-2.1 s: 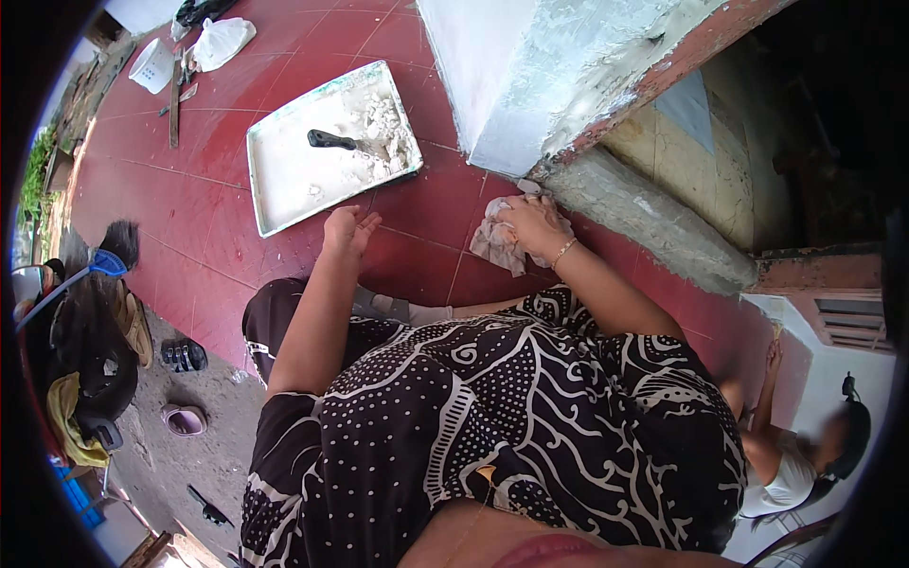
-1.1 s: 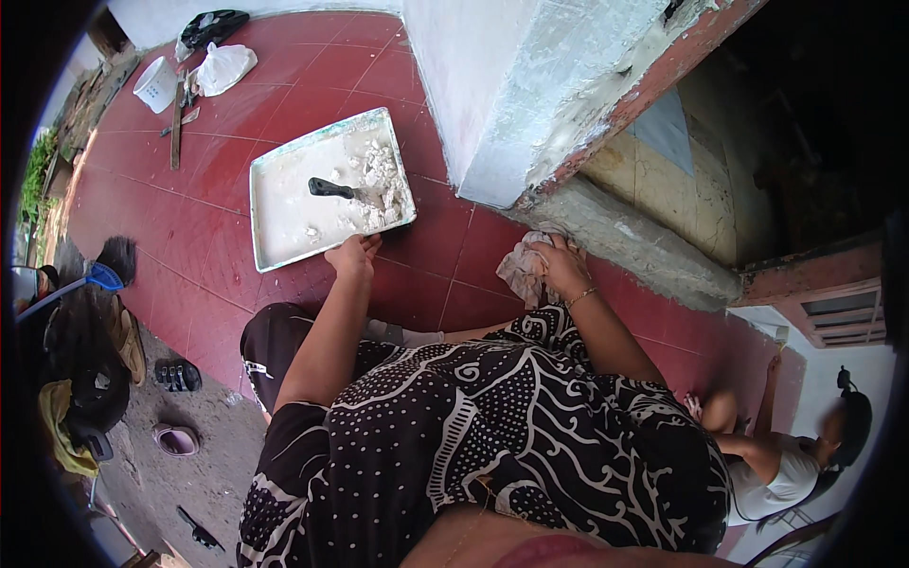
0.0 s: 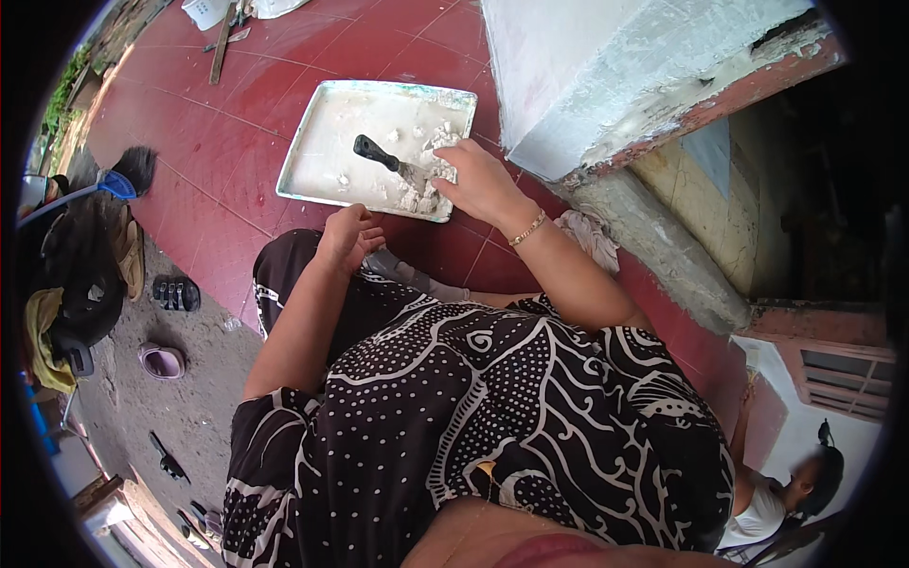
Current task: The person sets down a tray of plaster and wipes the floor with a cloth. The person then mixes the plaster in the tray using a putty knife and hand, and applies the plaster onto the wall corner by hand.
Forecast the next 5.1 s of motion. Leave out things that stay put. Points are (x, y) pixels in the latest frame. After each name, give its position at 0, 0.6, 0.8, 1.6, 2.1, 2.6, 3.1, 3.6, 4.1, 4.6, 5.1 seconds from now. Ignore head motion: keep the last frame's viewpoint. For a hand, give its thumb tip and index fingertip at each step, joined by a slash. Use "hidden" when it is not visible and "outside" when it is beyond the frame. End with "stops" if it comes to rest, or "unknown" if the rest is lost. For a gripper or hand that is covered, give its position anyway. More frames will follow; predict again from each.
white tray of plaster: (379, 148) (324, 155) (330, 161) (307, 168) (309, 173) (309, 168) (306, 166) (303, 168) (297, 168) (304, 163) (307, 162)
black-handled putty knife: (391, 162) (377, 162) (387, 180) (362, 170) (377, 139) (362, 180) (368, 151) (371, 135) (364, 136) (363, 168) (361, 170)
left hand: (364, 206)/(370, 210) (302, 196)/(309, 203) (325, 200)/(334, 208) (303, 197)/(320, 204) (304, 202)/(323, 204) (307, 197)/(324, 204) (304, 194)/(322, 197) (301, 195)/(319, 198) (296, 196)/(314, 197) (303, 191)/(321, 194) (305, 189)/(323, 192)
right hand: (441, 179)/(441, 148) (387, 136)/(390, 134) (408, 169)/(412, 168) (377, 177)/(383, 178) (390, 137)/(397, 140) (377, 185)/(383, 188) (374, 167)/(380, 169) (380, 137)/(388, 139) (377, 141)/(382, 142) (376, 172)/(383, 171) (372, 176)/(379, 177)

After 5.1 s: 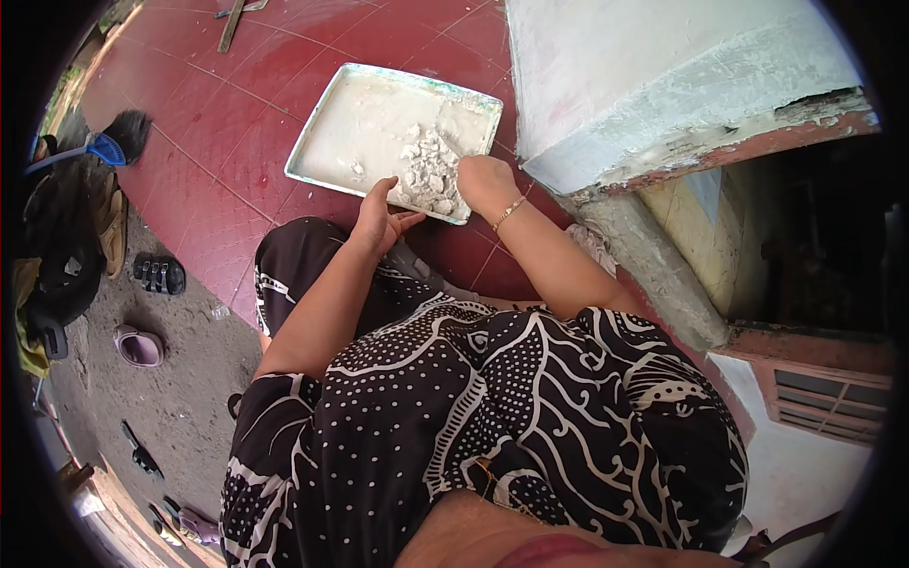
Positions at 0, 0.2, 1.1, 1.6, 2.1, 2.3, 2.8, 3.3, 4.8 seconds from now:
black-handled putty knife: (456, 163) (473, 153) (440, 186) (455, 175) (464, 175) (444, 194) (470, 164) (447, 170) (428, 167)
right hand: (468, 172)/(471, 174) (489, 152)/(490, 154) (455, 209)/(453, 198) (469, 179)/(470, 181) (474, 175)/(475, 182) (459, 205)/(460, 206) (477, 159)/(482, 169) (460, 176)/(461, 177) (439, 185)/(441, 186)

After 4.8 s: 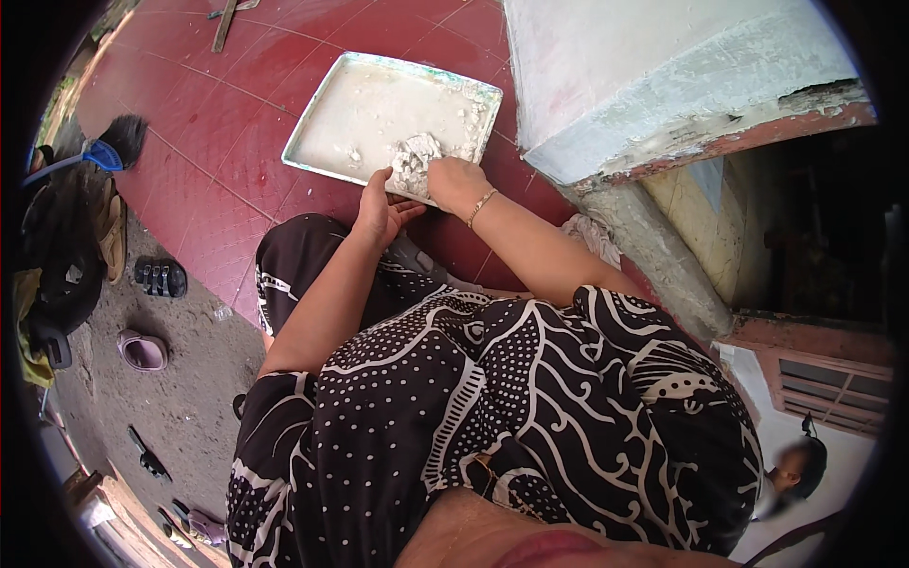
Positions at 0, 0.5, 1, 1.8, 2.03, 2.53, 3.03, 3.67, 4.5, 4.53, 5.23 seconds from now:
white tray of plaster: (393, 129) (388, 132) (389, 126) (376, 121) (383, 126) (384, 121) (398, 120) (384, 130) (390, 128) (389, 129) (369, 136)
black-handled putty knife: (428, 160) (424, 185) (437, 112) (416, 145) (414, 106) (412, 148) (428, 91) (444, 119) (478, 106) (477, 105) (442, 128)
left hand: (391, 164)/(406, 174) (377, 169)/(396, 177) (379, 164)/(398, 175) (365, 158)/(386, 167) (373, 164)/(391, 173) (373, 160)/(394, 168) (384, 159)/(401, 168) (379, 169)/(397, 178) (400, 176)/(389, 180) (401, 178)/(388, 180) (390, 185)/(369, 184)
right hand: (440, 179)/(441, 180) (446, 197)/(446, 197) (452, 120)/(453, 123) (434, 154)/(435, 154) (430, 115)/(433, 117) (430, 157)/(430, 157) (432, 100)/(435, 101) (462, 122)/(465, 127) (507, 102)/(506, 103) (504, 98)/(502, 100) (450, 138)/(454, 140)

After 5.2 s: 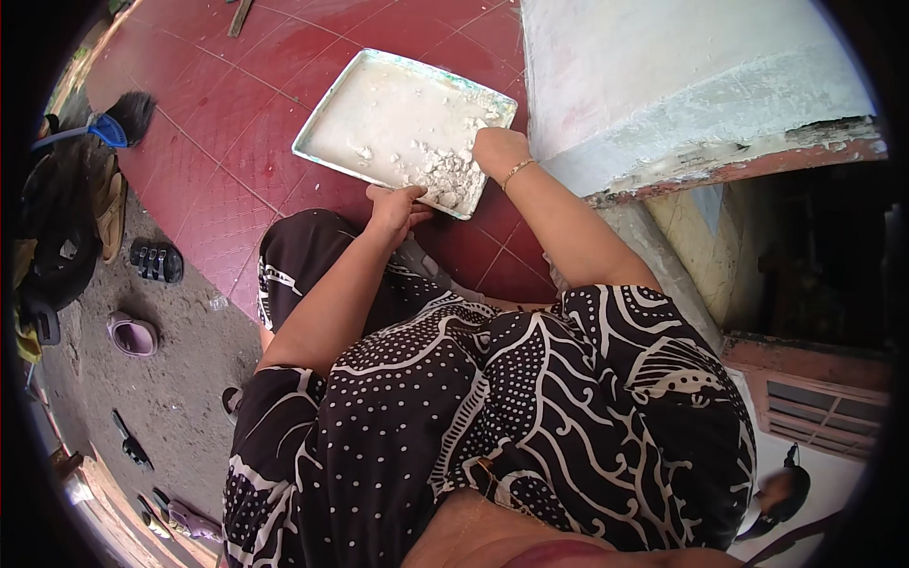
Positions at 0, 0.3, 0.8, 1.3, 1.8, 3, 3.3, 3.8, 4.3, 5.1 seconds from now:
white tray of plaster: (405, 132) (407, 135) (409, 126) (410, 127) (412, 127) (420, 134) (425, 129) (421, 122) stops
black-handled putty knife: (477, 133) (471, 165) (482, 118) (486, 126) (476, 142) (478, 162) (456, 158) (480, 100) (471, 148) (453, 162)
left hand: (422, 185)/(398, 181) (423, 185)/(405, 183) (427, 177)/(408, 175) (428, 180)/(403, 176) (429, 176)/(406, 174) (433, 184)/(408, 180) (434, 177)/(412, 175) stops
right hand: (485, 144)/(487, 146) (488, 167)/(491, 170) (490, 131)/(490, 133) (503, 130)/(505, 134) (486, 157)/(488, 160) (503, 171)/(497, 171) (483, 166)/(472, 158) (495, 107)/(486, 100) (486, 161)/(486, 159) (463, 182)/(465, 181)

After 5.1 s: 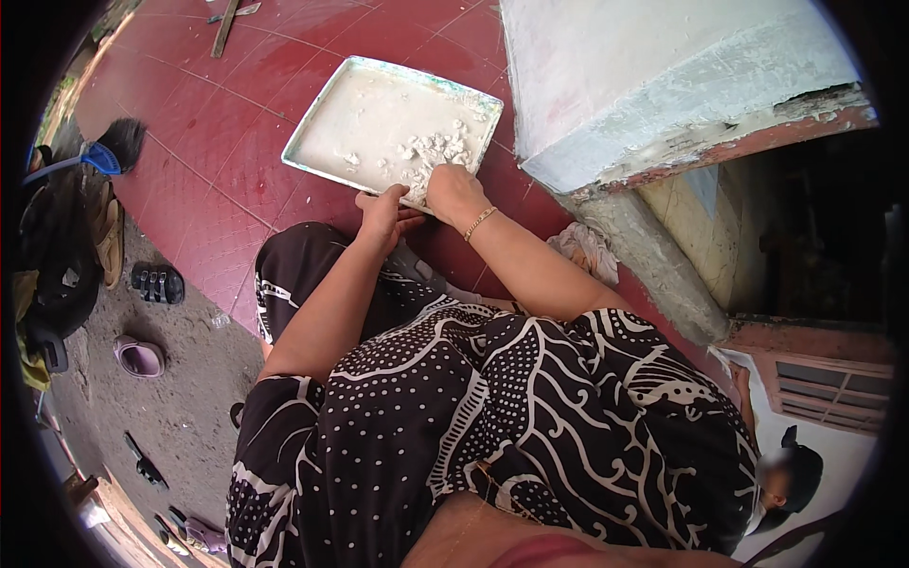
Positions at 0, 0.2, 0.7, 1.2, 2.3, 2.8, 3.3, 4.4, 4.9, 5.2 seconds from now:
white tray of plaster: (393, 135) (396, 137) (399, 127) (392, 117) (356, 120) (363, 140) (362, 120) (398, 141) (399, 132) (394, 130)
black-handled putty knife: (430, 172) (436, 191) (440, 111) (409, 138) (364, 92) (391, 150) (359, 93) (468, 177) (471, 166) (469, 134)
left hand: (409, 183)/(390, 186) (408, 182)/(388, 185) (409, 173)/(394, 178) (386, 164)/(384, 169) (350, 155)/(358, 165) (354, 178)/(369, 184) (355, 155)/(358, 165) (305, 143)/(321, 147) (319, 136)/(322, 136) (318, 139)/(319, 136)
right hand: (442, 191)/(444, 189) (444, 197)/(447, 197) (443, 124)/(444, 129) (417, 156)/(419, 159) (369, 100)/(376, 96) (401, 155)/(407, 153) (363, 103)/(371, 102) (474, 184)/(477, 173) (472, 172)/(477, 163) (468, 141)/(473, 147)

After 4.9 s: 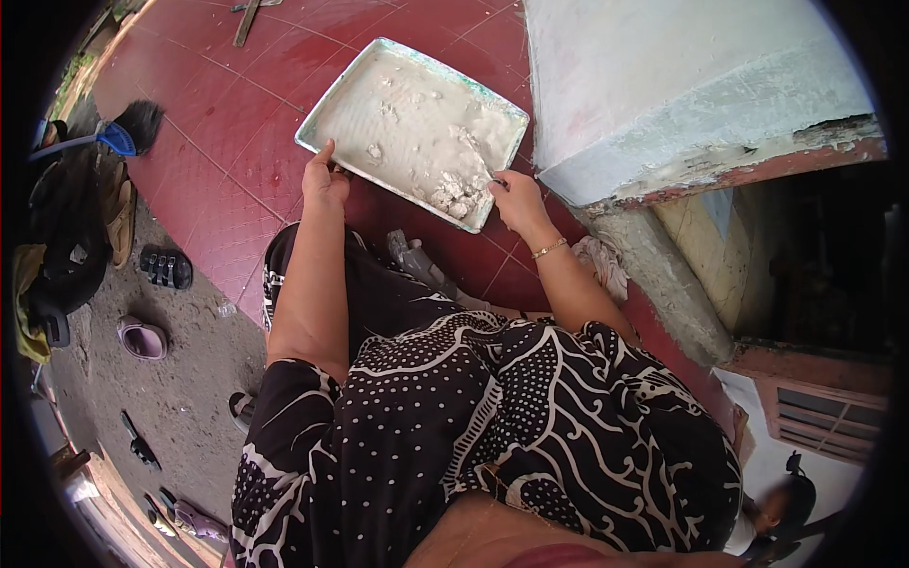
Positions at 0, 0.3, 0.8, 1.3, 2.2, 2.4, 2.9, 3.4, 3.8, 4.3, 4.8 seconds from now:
white tray of plaster: (415, 133) (409, 131) (413, 130) (421, 126) (420, 126) (402, 126) (395, 118) (381, 110) (391, 116) (415, 119) (405, 121)
black-handled putty knife: (489, 175) (488, 140) (466, 163) (458, 139) (395, 87) (403, 125) (360, 49) (388, 52) (406, 63) (454, 98) (433, 97)
left hand: (330, 134)/(333, 134) (329, 136)/(330, 133) (330, 137)/(329, 132) (340, 131)/(340, 128) (342, 135)/(341, 130) (329, 137)/(328, 132) (323, 133)/(323, 128) (314, 128)/(312, 125) (324, 129)/(322, 125) (340, 132)/(337, 128) (328, 139)/(325, 135)
right hand: (489, 182)/(494, 171) (486, 148)/(490, 154) (472, 178)/(478, 184) (464, 160)/(466, 163) (411, 98)/(409, 95) (430, 126)/(431, 130) (389, 42)/(384, 45) (413, 51)/(406, 49) (422, 59)/(420, 60) (461, 108)/(463, 109) (444, 107)/(445, 111)

